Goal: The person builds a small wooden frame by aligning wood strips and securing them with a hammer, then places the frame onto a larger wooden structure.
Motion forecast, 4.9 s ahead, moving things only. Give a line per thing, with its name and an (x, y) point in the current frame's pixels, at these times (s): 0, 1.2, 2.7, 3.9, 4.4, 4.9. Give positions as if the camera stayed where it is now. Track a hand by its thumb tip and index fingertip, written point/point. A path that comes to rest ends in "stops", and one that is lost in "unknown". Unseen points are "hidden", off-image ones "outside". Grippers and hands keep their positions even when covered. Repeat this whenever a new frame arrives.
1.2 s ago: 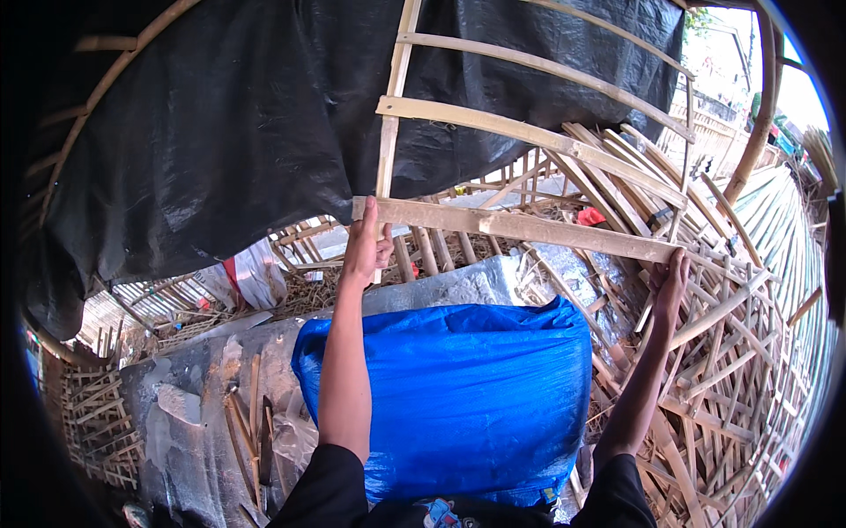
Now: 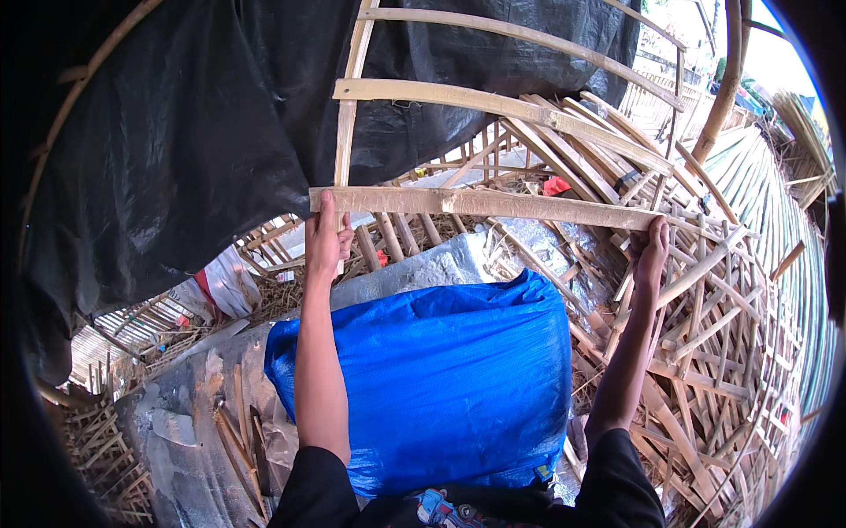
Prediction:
ladder-like bamboo frame: (522, 73) (507, 77) (469, 60) (441, 32) (466, 13) (462, 13)
wide flat bamboo strip: (492, 203) (483, 196) (457, 208) (444, 210) (458, 229) (462, 218)
left hand: (326, 193)/(348, 217) (294, 191)/(326, 194) (284, 192)/(297, 194) (275, 198)/(281, 191) (266, 199)/(289, 194) (274, 190)/(296, 198)
right hand: (663, 216)/(652, 227) (658, 208)/(647, 203) (639, 214)/(631, 212) (688, 217)/(684, 189) (682, 236)/(684, 202) (684, 225)/(687, 191)

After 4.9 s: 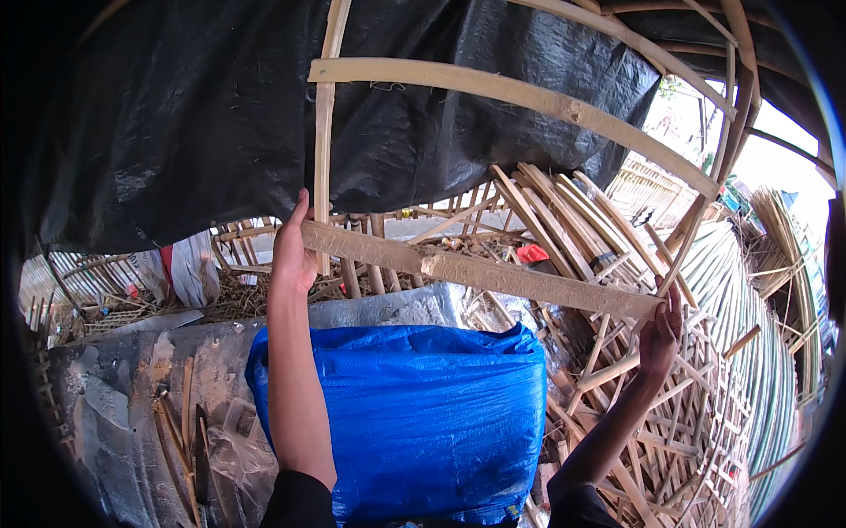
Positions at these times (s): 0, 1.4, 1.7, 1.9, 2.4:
ladder-like bamboo frame: (542, 98) (617, 144) (405, 165) (434, 209) (434, 255)
wide flat bamboo strip: (486, 275) (492, 213) (365, 309) (417, 321) (445, 348)
left hand: (302, 194)/(319, 210) (291, 101)/(292, 147) (241, 156)/(231, 195) (286, 221)/(285, 252) (338, 307)/(344, 333)
right hand: (660, 309)/(666, 282) (639, 277)/(635, 256) (578, 345)/(581, 326) (555, 378)/(562, 374) (469, 435)/(480, 416)

